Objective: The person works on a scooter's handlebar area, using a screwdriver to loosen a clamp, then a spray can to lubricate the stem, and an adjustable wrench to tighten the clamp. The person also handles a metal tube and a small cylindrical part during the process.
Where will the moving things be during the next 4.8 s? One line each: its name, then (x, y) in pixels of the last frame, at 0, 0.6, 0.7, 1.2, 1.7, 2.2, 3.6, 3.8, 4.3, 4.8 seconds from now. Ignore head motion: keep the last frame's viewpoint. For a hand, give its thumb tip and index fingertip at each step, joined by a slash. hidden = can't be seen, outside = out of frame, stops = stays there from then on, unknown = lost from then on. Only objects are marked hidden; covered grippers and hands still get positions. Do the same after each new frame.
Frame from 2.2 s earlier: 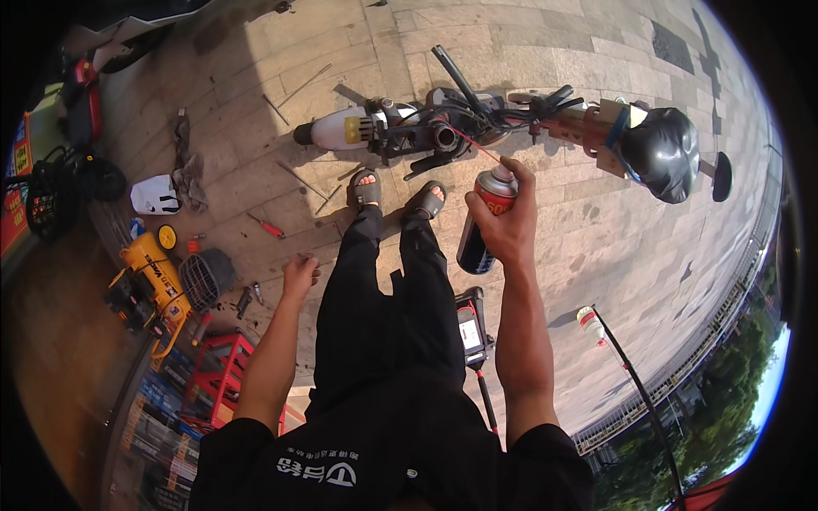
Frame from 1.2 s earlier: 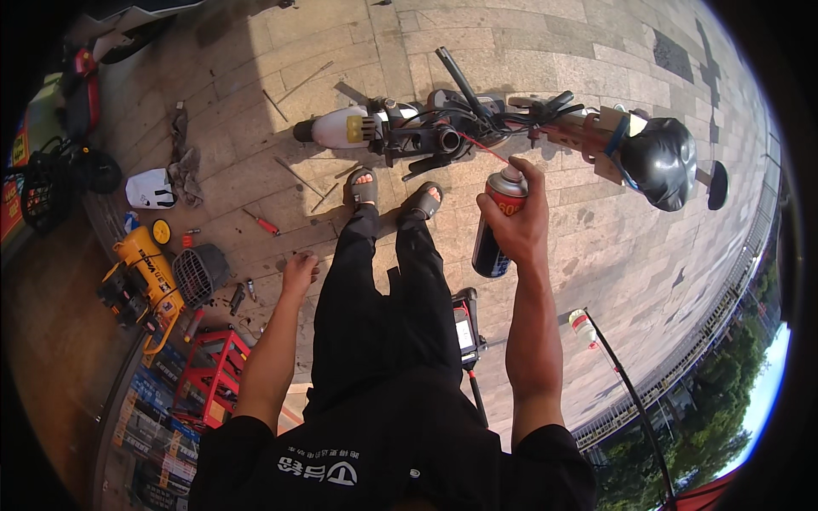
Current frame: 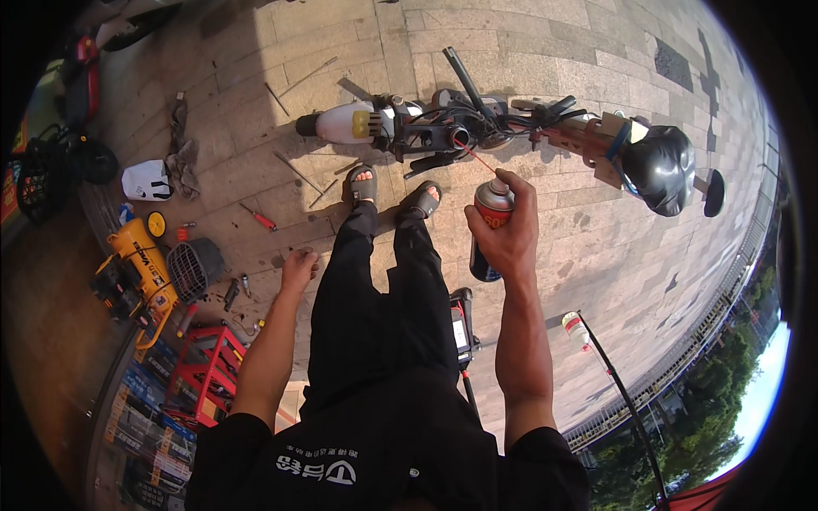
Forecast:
aerosol spray can with red straw: (491, 226) (479, 214) (476, 215) (475, 216) (477, 215) (452, 262) (203, 293) stops
left hand: (314, 253)/(313, 251) (313, 251)/(313, 252) (312, 251)/(313, 252) (309, 253)/(310, 251) (311, 255)/(311, 253) (318, 271)/(317, 266) (291, 352)/(297, 348) (291, 352)/(297, 348) (295, 347)/(301, 342) (309, 350)/(313, 344)
right hand: (475, 208)/(503, 173) (464, 214)/(481, 177) (462, 215)/(477, 178) (460, 217)/(478, 181) (461, 216)/(480, 180) (440, 267)/(475, 220) (206, 297)/(196, 289) (206, 295)/(194, 287) (281, 278)/(279, 268) (352, 285)/(357, 275)

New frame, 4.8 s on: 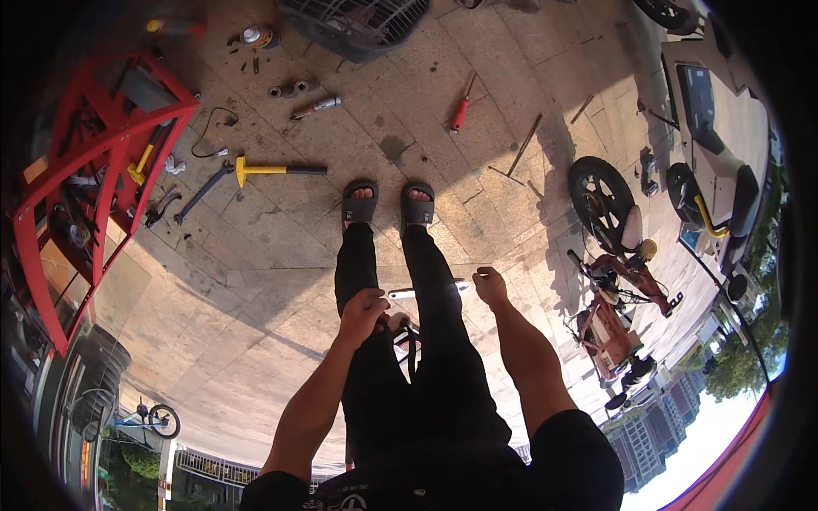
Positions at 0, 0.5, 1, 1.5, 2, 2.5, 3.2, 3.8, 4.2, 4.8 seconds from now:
large adjustable wrench: (412, 293) (412, 293) (417, 286) (461, 364) (538, 394) (610, 363) (624, 328) (633, 321) (636, 318) (638, 315)
left hand: (382, 301)/(381, 294) (330, 291)/(327, 287) (383, 312)/(372, 298) (450, 317)/(445, 309) (497, 349)/(492, 342) (585, 343)/(581, 334) (619, 340)/(614, 326) (627, 335)/(625, 319) (628, 330)/(628, 315) (631, 325)/(631, 314)
right hand: (474, 275)/(478, 270) (409, 324)/(404, 323) (407, 284)/(408, 291) (452, 370)/(454, 369) (546, 401)/(539, 391) (623, 364)/(619, 353) (637, 319)/(633, 317) (641, 320)/(637, 315) (645, 318)/(641, 312) (644, 314)/(642, 308)

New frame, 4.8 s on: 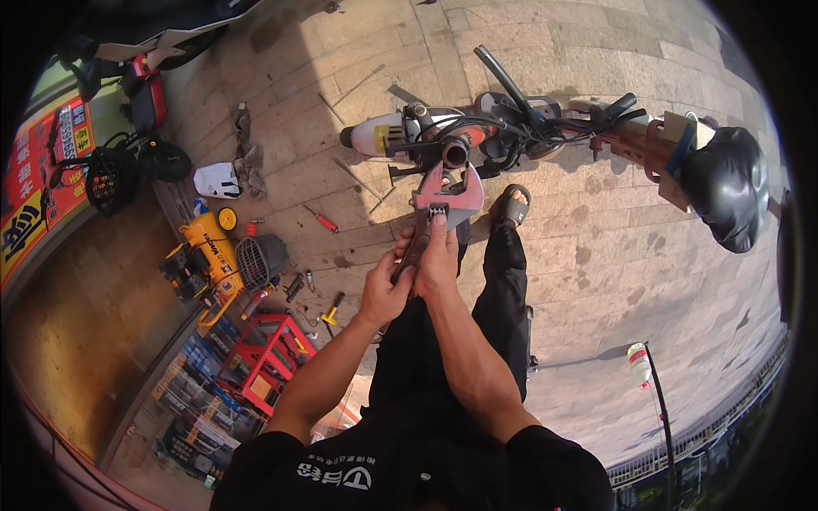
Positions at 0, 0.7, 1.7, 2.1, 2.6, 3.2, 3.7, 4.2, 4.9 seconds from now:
large adjustable wrench: (423, 235) (421, 223) (417, 220) (418, 219) (417, 220) stops
left hand: (410, 268)/(408, 251) (407, 254)/(404, 238) (407, 249)/(408, 236) (408, 247)/(411, 242) (409, 247)/(412, 245) (408, 251)/(409, 256) stops
right hand: (437, 215)/(424, 216) (437, 201)/(425, 196) (431, 190)/(417, 188) stops

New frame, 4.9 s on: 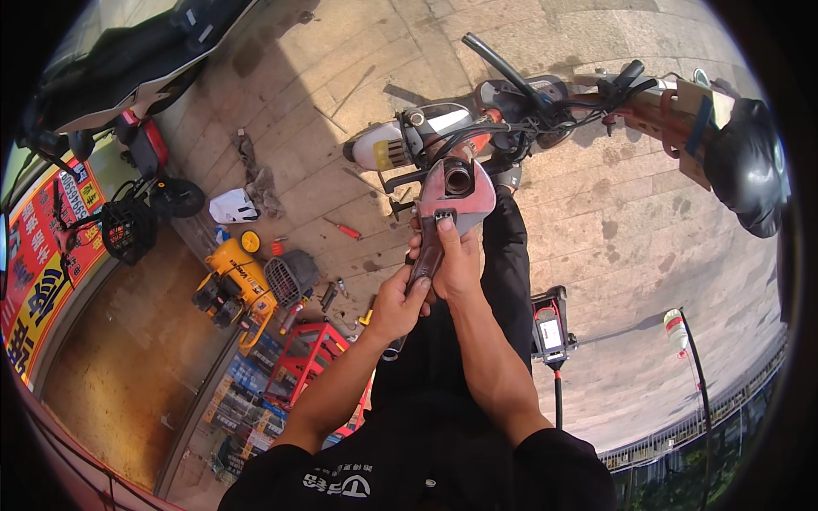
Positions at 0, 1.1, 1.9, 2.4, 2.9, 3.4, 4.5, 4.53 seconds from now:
left hand: (425, 280)/(427, 285) (430, 282)/(432, 281) (426, 282)/(429, 280) (435, 282)/(438, 282) (435, 285)/(433, 289) (445, 284)/(445, 286) (432, 281)/(430, 285) (433, 281)/(431, 285)

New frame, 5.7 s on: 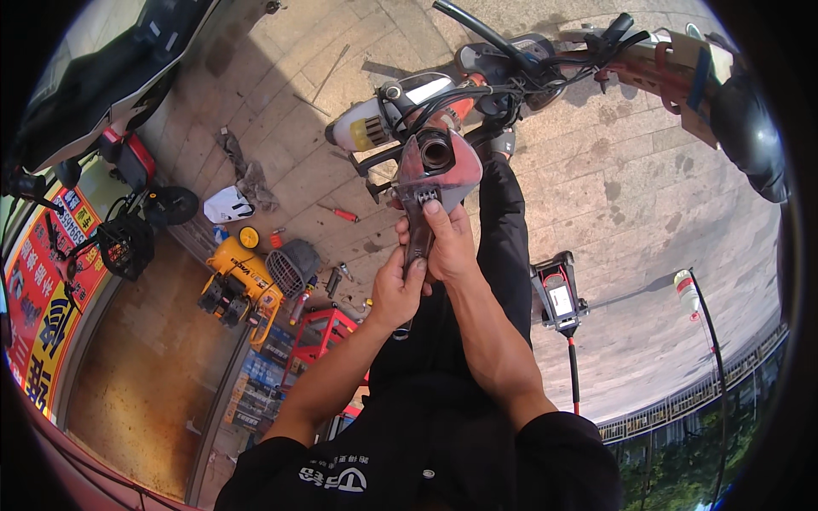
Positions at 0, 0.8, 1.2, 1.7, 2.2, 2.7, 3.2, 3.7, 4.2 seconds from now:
left hand: (422, 259)/(425, 258) (423, 259)/(425, 262) (426, 263)/(422, 255) (425, 265)/(426, 259) (424, 266)/(431, 263) (348, 149)/(350, 135) (374, 116)/(369, 91) (402, 92)/(398, 90) (400, 92)/(395, 93)
right hand: (430, 198)/(413, 192) (426, 195)/(412, 190) (431, 198)/(414, 197) (429, 198)/(411, 200) (403, 310)/(394, 298) (388, 314)/(389, 314) (392, 321)/(391, 322) stops

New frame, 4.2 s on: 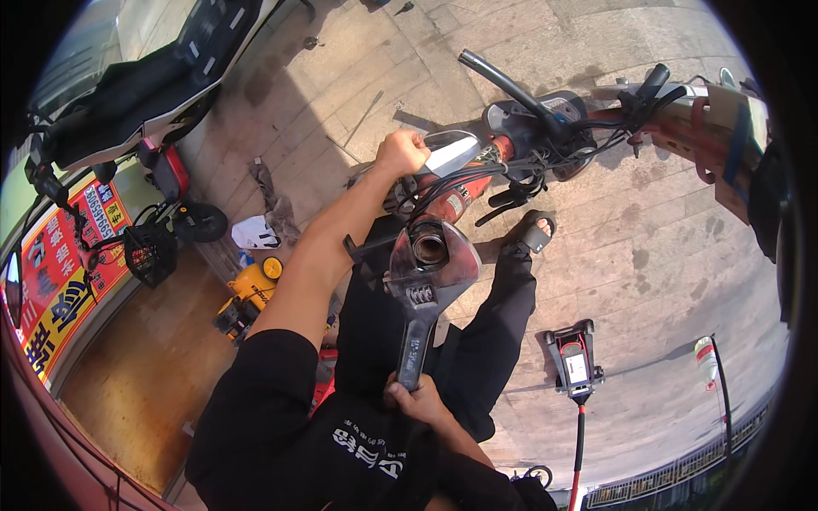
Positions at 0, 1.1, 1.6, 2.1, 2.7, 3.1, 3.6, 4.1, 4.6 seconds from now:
large adjustable wrench: (419, 310) (425, 317) (417, 311) (413, 306) (415, 303) (415, 305) (424, 309) (426, 312) (483, 317)
left hand: (423, 152)/(418, 152) (422, 154)/(417, 154) (421, 150)/(416, 148) (422, 149)/(417, 148) (422, 155)/(417, 152) (421, 155)/(415, 155) (419, 156)/(413, 156) (419, 156)/(413, 157) (351, 191)/(369, 196)
right hand: (386, 386)/(386, 388) (396, 393)/(397, 394) (395, 407)/(390, 409) (390, 397)/(391, 410) (387, 402)/(388, 407) (387, 402)/(391, 408) (403, 404)/(408, 410) (409, 407)/(414, 412) (427, 408)/(423, 411)

